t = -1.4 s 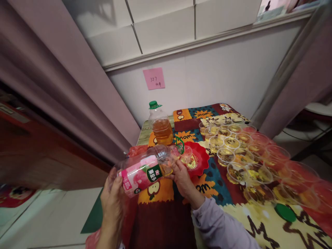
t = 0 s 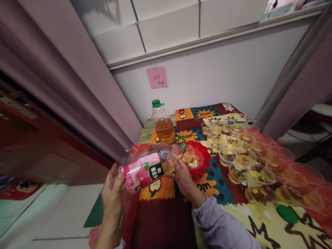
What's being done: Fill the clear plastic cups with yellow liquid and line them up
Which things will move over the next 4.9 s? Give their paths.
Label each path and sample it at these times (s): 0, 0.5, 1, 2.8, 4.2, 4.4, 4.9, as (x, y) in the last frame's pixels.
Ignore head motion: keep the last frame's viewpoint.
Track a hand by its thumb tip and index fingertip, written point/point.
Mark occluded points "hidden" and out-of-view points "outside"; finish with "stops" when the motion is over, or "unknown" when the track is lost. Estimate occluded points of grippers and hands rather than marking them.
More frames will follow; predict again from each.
clear plastic bottle with pink label and green handle: (149, 167) (149, 167) (149, 168) (152, 168) hidden (130, 170) (138, 153)
left hand: (123, 169)/(117, 164) (124, 169)/(118, 164) (123, 171)/(117, 166) (125, 176)/(126, 169) unknown
right hand: (172, 161)/(169, 155) (173, 161)/(169, 155) (172, 162)/(169, 155) (169, 167)/(173, 150) (155, 206)/(156, 183) (171, 207)/(168, 201) (184, 200)/(180, 199)

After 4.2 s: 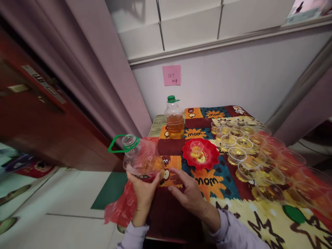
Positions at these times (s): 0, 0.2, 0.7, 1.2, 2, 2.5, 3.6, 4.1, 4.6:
clear plastic bottle with pink label and green handle: hidden (142, 157) (151, 142) (158, 148) (158, 148) (159, 147) (158, 147) (160, 144) (159, 142)
right hand: (167, 188)/(168, 169) (182, 190)/(179, 186) (193, 188)/(188, 187) (197, 178)/(194, 177) (193, 153)/(200, 138) (198, 153)/(203, 140) (197, 152)/(204, 141) (196, 155)/(202, 144) (196, 155)/(201, 143)

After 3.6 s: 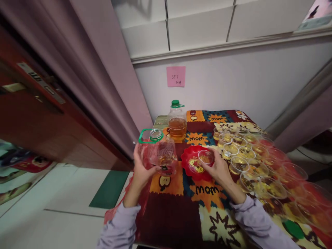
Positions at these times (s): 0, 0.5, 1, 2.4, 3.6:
clear plastic cup: (205, 158) (203, 159) (202, 158) (205, 164) (216, 178)
left hand: (161, 168)/(139, 144) (164, 142)/(153, 133) (170, 143)/(160, 137) (146, 164)/(148, 162) (195, 154)/(199, 124)
right hand: (200, 161)/(207, 149) (198, 163)/(204, 151) (198, 162)/(203, 150) (207, 164)/(210, 153) (232, 153)/(240, 122)

